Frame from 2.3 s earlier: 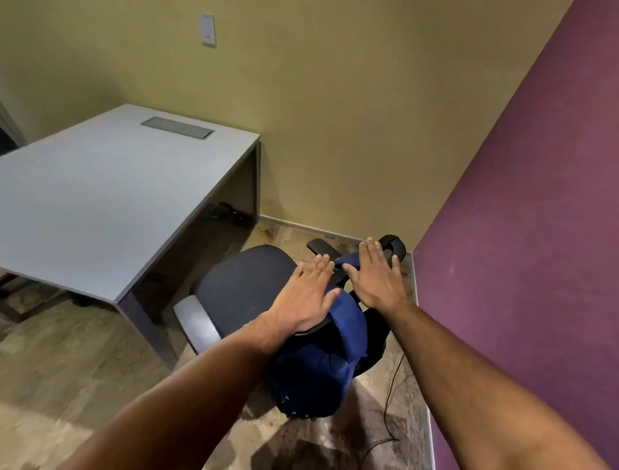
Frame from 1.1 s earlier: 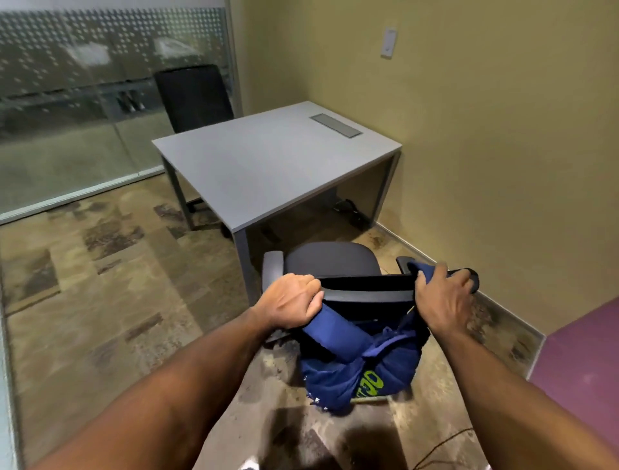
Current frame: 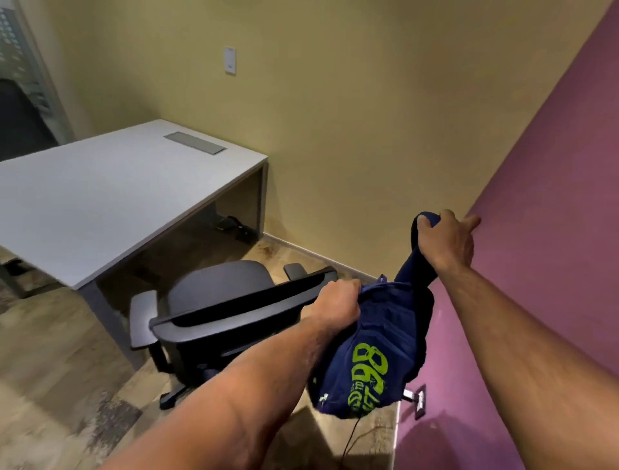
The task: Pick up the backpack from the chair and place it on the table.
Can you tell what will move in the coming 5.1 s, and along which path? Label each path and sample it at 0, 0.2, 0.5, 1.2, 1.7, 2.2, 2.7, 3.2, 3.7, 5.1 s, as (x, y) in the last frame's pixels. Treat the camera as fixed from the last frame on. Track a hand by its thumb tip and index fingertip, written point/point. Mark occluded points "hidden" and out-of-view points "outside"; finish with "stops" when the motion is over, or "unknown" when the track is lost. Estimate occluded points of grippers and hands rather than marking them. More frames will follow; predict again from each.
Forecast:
navy backpack with green lettering: (372, 349) (376, 349) (373, 340) (402, 253) (389, 210) (355, 191) (325, 164) (288, 139) (244, 109) (231, 123)
left hand: (353, 298)/(355, 296) (374, 284)/(378, 284) (393, 267)/(398, 266) (398, 204)/(403, 201) (382, 164)/(384, 161) (346, 146)/(348, 142) (315, 126)/(315, 124) (265, 90)/(264, 81) (229, 53)/(230, 53) (226, 83)/(221, 68)
right hand: (426, 216)/(443, 220) (433, 241)/(428, 246) (431, 299)/(418, 287) (436, 212)/(433, 213) (418, 166)/(411, 167) (374, 142)/(370, 143) (339, 117)/(335, 118) (298, 81)/(295, 80) (262, 54)/(262, 56) (245, 82)/(245, 70)

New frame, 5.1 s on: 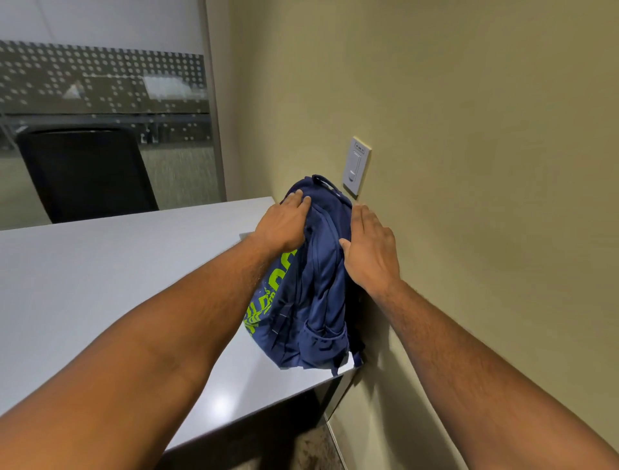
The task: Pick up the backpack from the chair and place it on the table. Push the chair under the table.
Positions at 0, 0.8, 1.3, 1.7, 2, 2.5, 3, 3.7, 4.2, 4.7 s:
navy backpack with green lettering: (308, 281) (309, 267) stops
left hand: (298, 228)/(306, 193) (309, 443)/(294, 377) outside outside unknown
right hand: (342, 240)/(360, 208) (401, 468)/(429, 394) outside outside unknown

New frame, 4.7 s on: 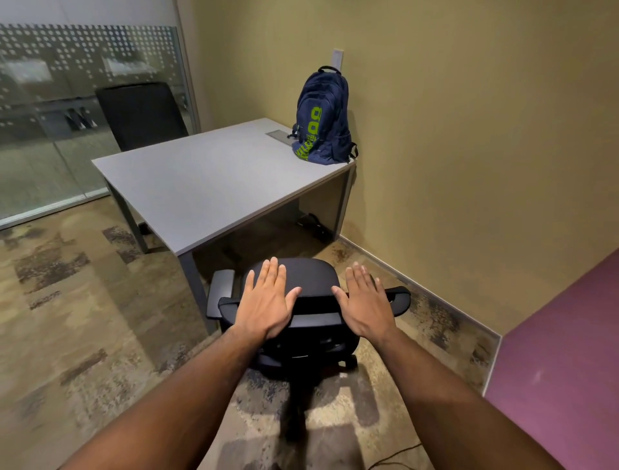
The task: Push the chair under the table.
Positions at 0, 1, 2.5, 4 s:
black office chair with armrests: (302, 315) (305, 309) (292, 244) (282, 222)
left hand: (296, 285)/(280, 262) (295, 293)/(280, 280) (297, 187)/(284, 188) (299, 158)/(285, 156)
right hand: (337, 285)/(350, 266) (347, 293)/(349, 278) (328, 181)/(324, 176) (318, 150)/(310, 150)

